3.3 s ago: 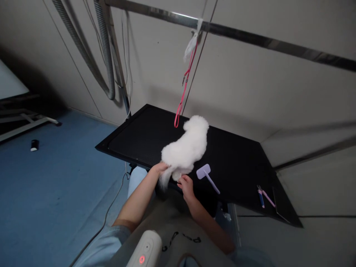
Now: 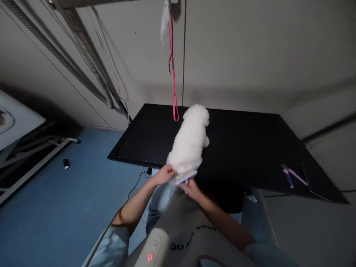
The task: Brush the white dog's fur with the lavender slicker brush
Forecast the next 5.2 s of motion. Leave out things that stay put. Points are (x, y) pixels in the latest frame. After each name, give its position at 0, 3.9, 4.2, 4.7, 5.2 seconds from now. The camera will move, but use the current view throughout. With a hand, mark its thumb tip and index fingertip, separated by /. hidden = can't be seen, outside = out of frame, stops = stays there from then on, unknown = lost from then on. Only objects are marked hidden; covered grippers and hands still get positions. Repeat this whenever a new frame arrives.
lavender slicker brush: (186, 179) (211, 175) (214, 182) (222, 187) (209, 180)
left hand: (177, 172)/(176, 177) (208, 163)/(203, 167) (206, 161)/(204, 167) stops
right hand: (179, 183)/(181, 185) (219, 178)/(217, 181) (221, 186)/(222, 190) (221, 190)/(224, 195) (216, 187)/(217, 193)

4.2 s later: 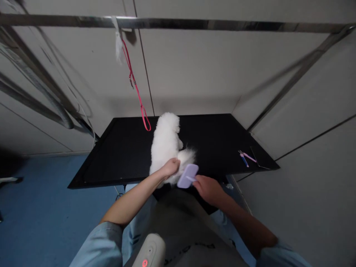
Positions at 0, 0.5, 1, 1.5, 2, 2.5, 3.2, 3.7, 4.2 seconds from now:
lavender slicker brush: (189, 177) (196, 179) (185, 177) (185, 178) (202, 178) (193, 179) (189, 189) (170, 189) hidden
small fluffy white dog: (166, 144) (167, 145) (165, 142) (165, 143) (165, 143) (166, 143) (164, 151) (163, 150) (165, 149)
left hand: (180, 161)/(179, 166) (182, 161)/(181, 167) (181, 160)/(181, 166) (181, 162)/(181, 167) (181, 162)/(180, 167) (181, 162)/(180, 168) (154, 176)/(157, 173) (154, 178)/(151, 181) (157, 175)/(154, 178)
right hand: (196, 180)/(198, 183) (197, 183)/(200, 187) (192, 182)/(194, 187) (191, 183)/(193, 188) (201, 181)/(205, 186) (192, 183)/(195, 190) (188, 188)/(189, 195) (172, 197)/(175, 206) unknown

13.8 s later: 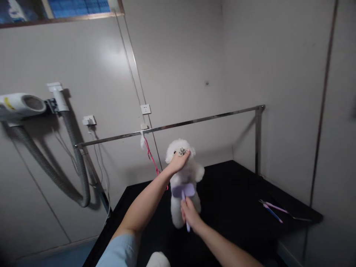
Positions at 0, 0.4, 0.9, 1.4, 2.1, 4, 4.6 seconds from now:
lavender slicker brush: hidden (188, 204) (191, 189) (196, 199) (207, 186) (202, 220) (215, 161)
small fluffy white dog: (184, 179) (190, 180) (193, 179) (198, 182) (201, 186) hidden (197, 177)
left hand: (192, 151)/(186, 158) (205, 153)/(199, 159) (211, 159)/(202, 165) (223, 160)/(216, 167) (236, 162)/(229, 169) unknown

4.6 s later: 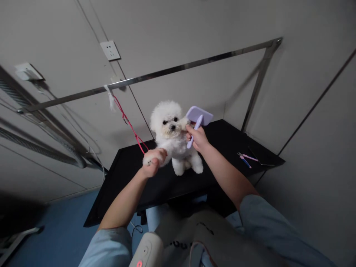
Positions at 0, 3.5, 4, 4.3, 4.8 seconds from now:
lavender slicker brush: (199, 121) (197, 147) (202, 170) (198, 170) (178, 164)
left hand: (154, 160)/(160, 167) (186, 138)/(193, 131) unknown
right hand: (182, 125)/(187, 127) (193, 149)/(192, 153) (199, 173)/(199, 173) (197, 173)/(196, 176) (185, 160)/(184, 159)

